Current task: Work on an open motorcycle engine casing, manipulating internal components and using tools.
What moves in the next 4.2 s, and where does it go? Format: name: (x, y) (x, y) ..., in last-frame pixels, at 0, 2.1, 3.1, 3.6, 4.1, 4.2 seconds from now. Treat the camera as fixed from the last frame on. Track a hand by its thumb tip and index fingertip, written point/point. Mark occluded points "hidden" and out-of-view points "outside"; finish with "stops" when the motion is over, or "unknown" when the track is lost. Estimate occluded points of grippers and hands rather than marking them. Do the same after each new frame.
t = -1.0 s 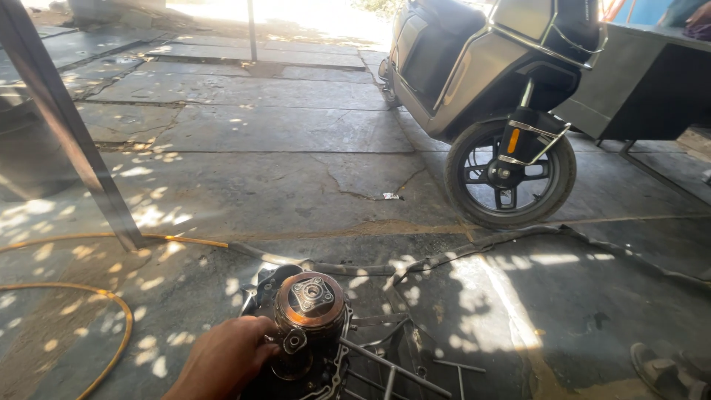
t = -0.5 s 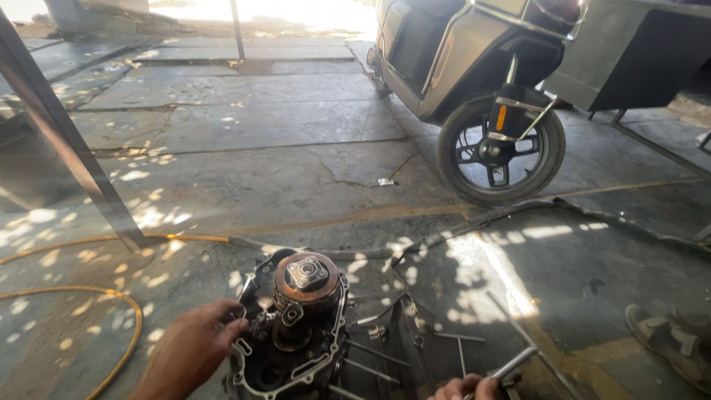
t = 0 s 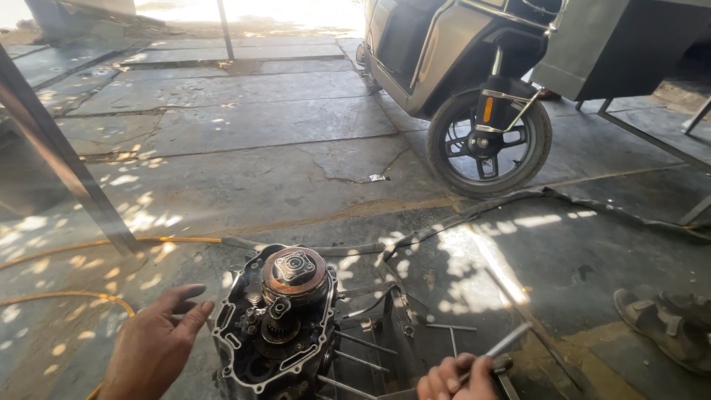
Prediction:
steel T-handle socket wrench: (507, 342) (417, 275) (406, 220) (398, 254) (386, 265) (385, 264)
left hand: (209, 305)/(197, 295) (279, 329)/(264, 315) (270, 327)/(269, 309) (205, 313)/(206, 309) (201, 329)/(201, 329) (202, 328)/(203, 328)
right hand: (491, 359)/(459, 358) (409, 316)/(403, 333) (408, 243)/(391, 269) (407, 289)/(404, 306) (391, 294)/(399, 310) (391, 294)/(399, 309)

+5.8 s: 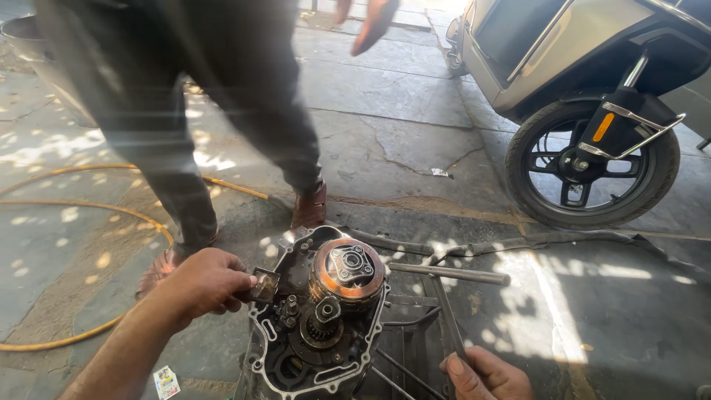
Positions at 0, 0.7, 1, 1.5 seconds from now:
steel T-handle socket wrench: (444, 308) (439, 308) (434, 309) (426, 309)
small flat metal plate: (263, 286) (257, 299) (258, 311) (270, 321)
left hand: (252, 280)/(250, 291) (252, 288)/(258, 279) (250, 302)/(260, 294) (261, 317)/(277, 302)
right hand: (455, 357)/(451, 366) (450, 356)/(448, 367) (445, 356)/(444, 367) (438, 357)/(436, 366)

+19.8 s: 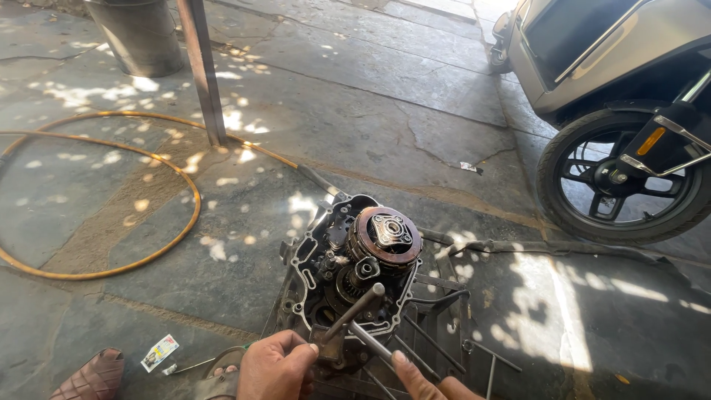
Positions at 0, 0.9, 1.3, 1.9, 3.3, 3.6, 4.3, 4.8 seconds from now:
steel T-handle socket wrench: (371, 342) (367, 345) (368, 345) (370, 344) (375, 344) (374, 346) (450, 311) (453, 318)
small flat metal plate: (329, 344) (332, 350) (332, 351) (334, 350) (323, 348) (320, 350) (376, 376) (385, 382)
left hand: (312, 343)/(311, 361) (316, 349)/(314, 366) (317, 348)/(314, 364) (316, 351)/(313, 367) (308, 345)/(306, 362) (307, 344)/(304, 361) (354, 376)/(352, 370) (358, 379)/(364, 377)

